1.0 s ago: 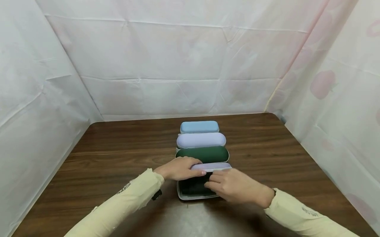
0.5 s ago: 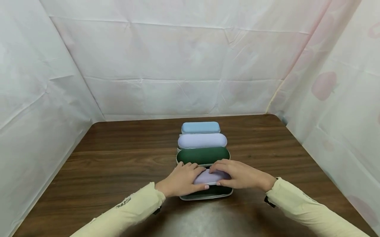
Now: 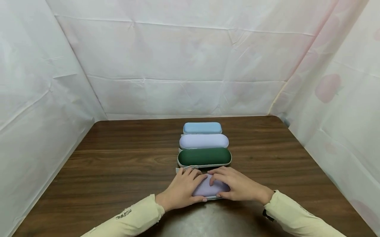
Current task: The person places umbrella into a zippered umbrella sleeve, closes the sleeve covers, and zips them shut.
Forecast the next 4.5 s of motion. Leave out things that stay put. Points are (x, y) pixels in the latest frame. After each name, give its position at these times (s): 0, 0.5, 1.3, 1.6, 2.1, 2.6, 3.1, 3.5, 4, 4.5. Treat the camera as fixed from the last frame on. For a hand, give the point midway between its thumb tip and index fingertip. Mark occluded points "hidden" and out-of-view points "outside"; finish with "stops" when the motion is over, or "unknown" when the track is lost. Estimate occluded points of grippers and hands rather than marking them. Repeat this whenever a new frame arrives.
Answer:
purple zippered umbrella case: hidden (207, 187) (207, 187) (207, 186) (210, 188) (211, 195) (211, 197) (211, 199) (208, 197) (210, 191)

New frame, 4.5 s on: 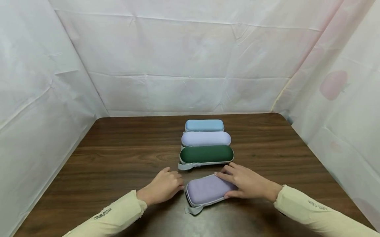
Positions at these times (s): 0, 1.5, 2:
purple zippered umbrella case: (213, 189) (214, 186) (212, 180)
left hand: (180, 189) (188, 190) (188, 185)
right hand: (219, 187) (226, 187) (226, 183)

